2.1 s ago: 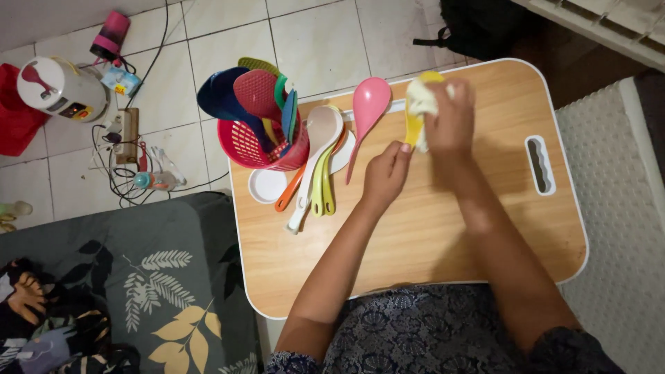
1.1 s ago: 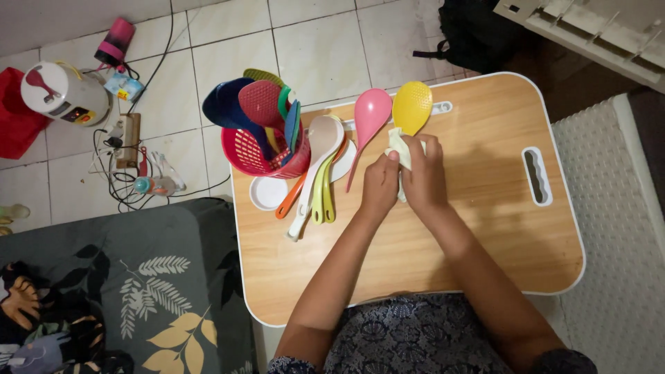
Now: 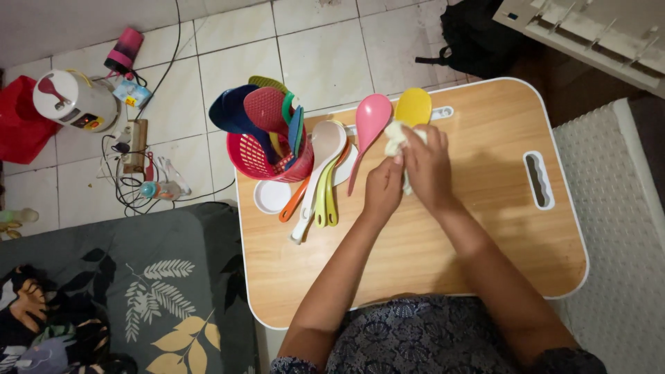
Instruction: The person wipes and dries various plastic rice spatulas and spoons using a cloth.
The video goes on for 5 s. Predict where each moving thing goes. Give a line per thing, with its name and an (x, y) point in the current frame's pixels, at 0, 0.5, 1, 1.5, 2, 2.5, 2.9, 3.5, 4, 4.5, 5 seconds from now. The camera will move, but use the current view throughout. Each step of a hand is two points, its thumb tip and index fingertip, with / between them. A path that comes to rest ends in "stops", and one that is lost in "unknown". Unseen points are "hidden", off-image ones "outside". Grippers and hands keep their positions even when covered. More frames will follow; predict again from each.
yellow plastic rice spatula: (410, 118) (409, 132) (407, 129) (408, 104) (406, 132) (398, 122) (414, 114) (417, 99) (409, 137) (410, 124) (406, 121)
pale cream cloth: (398, 138) (399, 161) (397, 155) (401, 129) (411, 110) (415, 129) (431, 124) (406, 116) (413, 106) (429, 101) (426, 115)
left hand: (399, 157)/(405, 166) (397, 157)/(405, 174) (392, 156)/(402, 170) (394, 157)/(406, 150) (404, 157)/(409, 148) (408, 161)/(400, 143) (412, 165)/(406, 138) (401, 160)/(403, 142) (406, 161)/(411, 153) stops
right hand: (406, 143)/(405, 124) (406, 162)/(408, 143) (402, 159)/(405, 144) (395, 131)/(407, 112) (411, 117)/(416, 98) (411, 129)/(416, 117) (424, 123)/(434, 112) (405, 129)/(409, 108) (414, 117)/(419, 95) (426, 98)/(431, 84) (429, 111)/(437, 97)

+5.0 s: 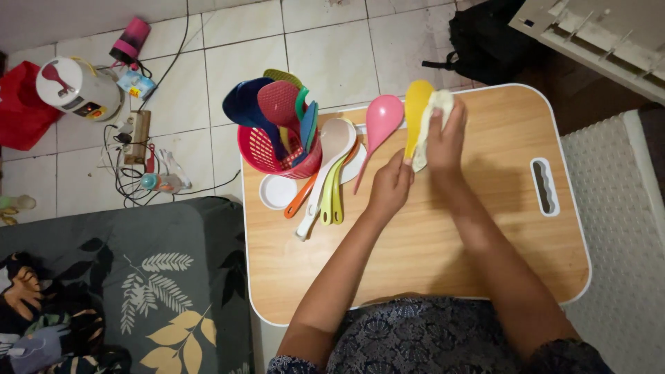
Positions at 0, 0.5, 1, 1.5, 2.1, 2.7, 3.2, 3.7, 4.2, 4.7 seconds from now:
yellow plastic rice spatula: (414, 122) (416, 118) (416, 121) (418, 125) (414, 123) (419, 105) (406, 146) (406, 124) stops
pale cream cloth: (433, 116) (415, 147) (411, 151) (412, 153) (403, 151) (407, 130) (411, 110) (415, 115) (422, 105) (414, 105)
left hand: (408, 158)/(416, 152) (400, 154)/(411, 150) (398, 155)/(408, 158) (399, 155)/(410, 155) (397, 155)/(409, 161) (402, 153)/(412, 165) (405, 156)/(414, 160) (405, 155)/(414, 159) (403, 156)/(414, 157) (402, 155)/(413, 163)
right hand: (437, 113)/(445, 98) (417, 149)/(421, 134) (410, 157)/(413, 138) (412, 159)/(415, 142) (407, 154)/(411, 136) (413, 138)/(415, 116) (415, 105)/(418, 86) (423, 118)/(424, 95) (424, 109)/(428, 87) (420, 110)/(423, 86)

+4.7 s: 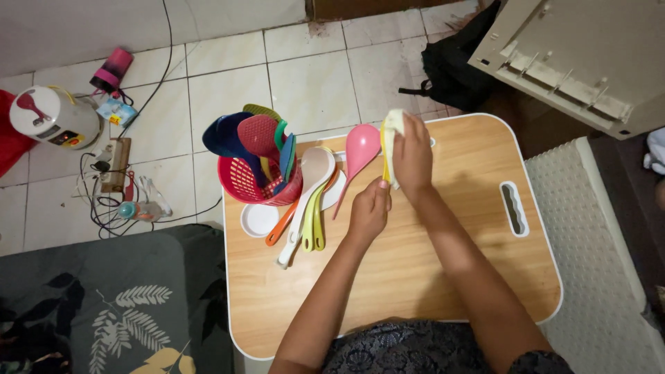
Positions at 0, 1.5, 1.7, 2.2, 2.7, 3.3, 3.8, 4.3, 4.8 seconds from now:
yellow plastic rice spatula: (384, 154) (388, 126) (383, 168) (379, 153) (383, 147) (397, 140) (394, 140) (385, 142) (396, 148)
pale cream cloth: (393, 133) (376, 148) (387, 137) (389, 133) (395, 137) (388, 169) (387, 169) (397, 148) (382, 183)
left hand: (383, 181)/(394, 188) (380, 179)/(390, 193) (381, 179)/(390, 194) (380, 179)/(390, 190) (379, 179)/(389, 184) (377, 180)/(387, 178) (376, 177)/(387, 176) (380, 179)/(390, 178) (373, 180)/(386, 185)
right hand: (398, 138)/(400, 116) (390, 156)/(386, 132) (396, 148)/(394, 125) (393, 141)/(395, 120) (396, 148)/(399, 128) (390, 175)/(392, 160) (389, 176)/(391, 160) (401, 157)/(404, 136) (383, 190)/(386, 176)

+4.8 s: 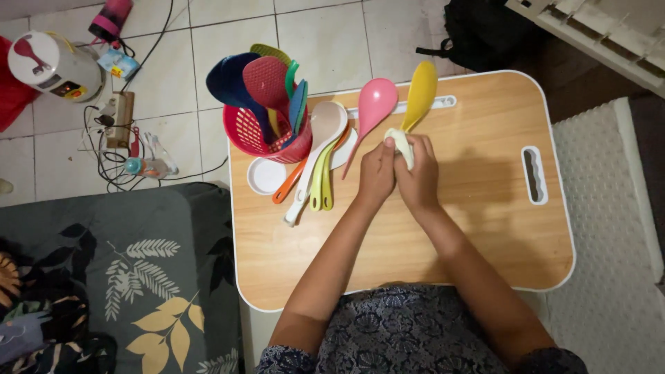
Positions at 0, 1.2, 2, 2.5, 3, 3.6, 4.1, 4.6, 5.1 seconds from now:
yellow plastic rice spatula: (416, 110) (378, 112) (377, 129) stops
pale cream cloth: (400, 145) (412, 152) (406, 141) (405, 140) (405, 141) (436, 138) (419, 162) (435, 162) (438, 183)
teal-blue plastic rice spatula: (218, 84) (218, 84) (218, 84) (218, 84) (211, 78) (335, 110) (423, 125) (467, 103) (418, 123)
left hand: (390, 141)/(403, 148) (372, 141)/(359, 124) (368, 157)/(355, 145) (213, 96)/(192, 74) (189, 84)/(189, 85) (296, 103)/(297, 105) (409, 107)/(406, 106) (426, 139)/(419, 131) (427, 161)/(427, 158)
right hand: (401, 152)/(405, 137) (416, 144)/(418, 135) (411, 132)/(413, 123) (412, 131)/(414, 123) (411, 131)/(413, 123) (456, 126)/(449, 112) (418, 142)/(414, 123) (440, 134)/(427, 138) (433, 145)/(426, 147)

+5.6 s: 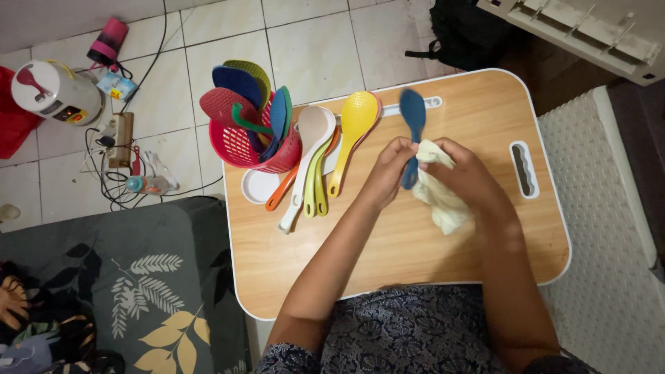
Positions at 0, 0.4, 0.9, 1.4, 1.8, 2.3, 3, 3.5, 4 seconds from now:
pale cream cloth: (439, 189) (464, 95) (424, 106) (426, 110) (417, 120) (409, 121) (422, 109) stops
teal-blue plastic rice spatula: (415, 127) (411, 134) (413, 136) (411, 134) (408, 137) (403, 145) (407, 136) stops
left hand: (412, 146)/(415, 148) (407, 153)/(409, 147) (405, 160)/(404, 149) (406, 161)/(400, 141) stops
right hand: (426, 164)/(426, 154) (484, 79)/(511, 60) (411, 113)/(421, 96) (423, 121)/(429, 102) (420, 126)/(421, 112) (409, 125)/(413, 109) (416, 116)/(424, 101) (419, 117)/(424, 101) (418, 112)/(422, 95)

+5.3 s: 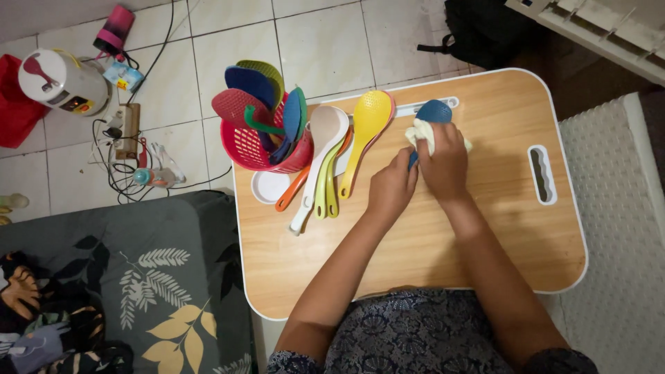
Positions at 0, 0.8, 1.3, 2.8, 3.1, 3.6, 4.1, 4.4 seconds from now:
pale cream cloth: (423, 135) (416, 136) (416, 124) (456, 143) (415, 157) (415, 147) (435, 134) (440, 127)
teal-blue plastic rice spatula: (431, 116) (438, 111) (413, 154) (412, 133) (422, 129) (426, 120) (452, 98) (454, 93)
left hand: (417, 164)/(412, 150) (410, 165)/(413, 166) (408, 163)/(406, 175) (406, 150)/(405, 162) (401, 154)/(406, 157) (402, 156)/(406, 156) (409, 162)/(406, 170) (407, 161)/(404, 168)
right hand: (423, 138)/(427, 123) (413, 151)/(414, 129) (414, 132)/(419, 112) (450, 150)/(462, 134) (416, 160)/(423, 142) (408, 149)/(430, 131) (425, 136)/(450, 117) (426, 129)/(445, 112)

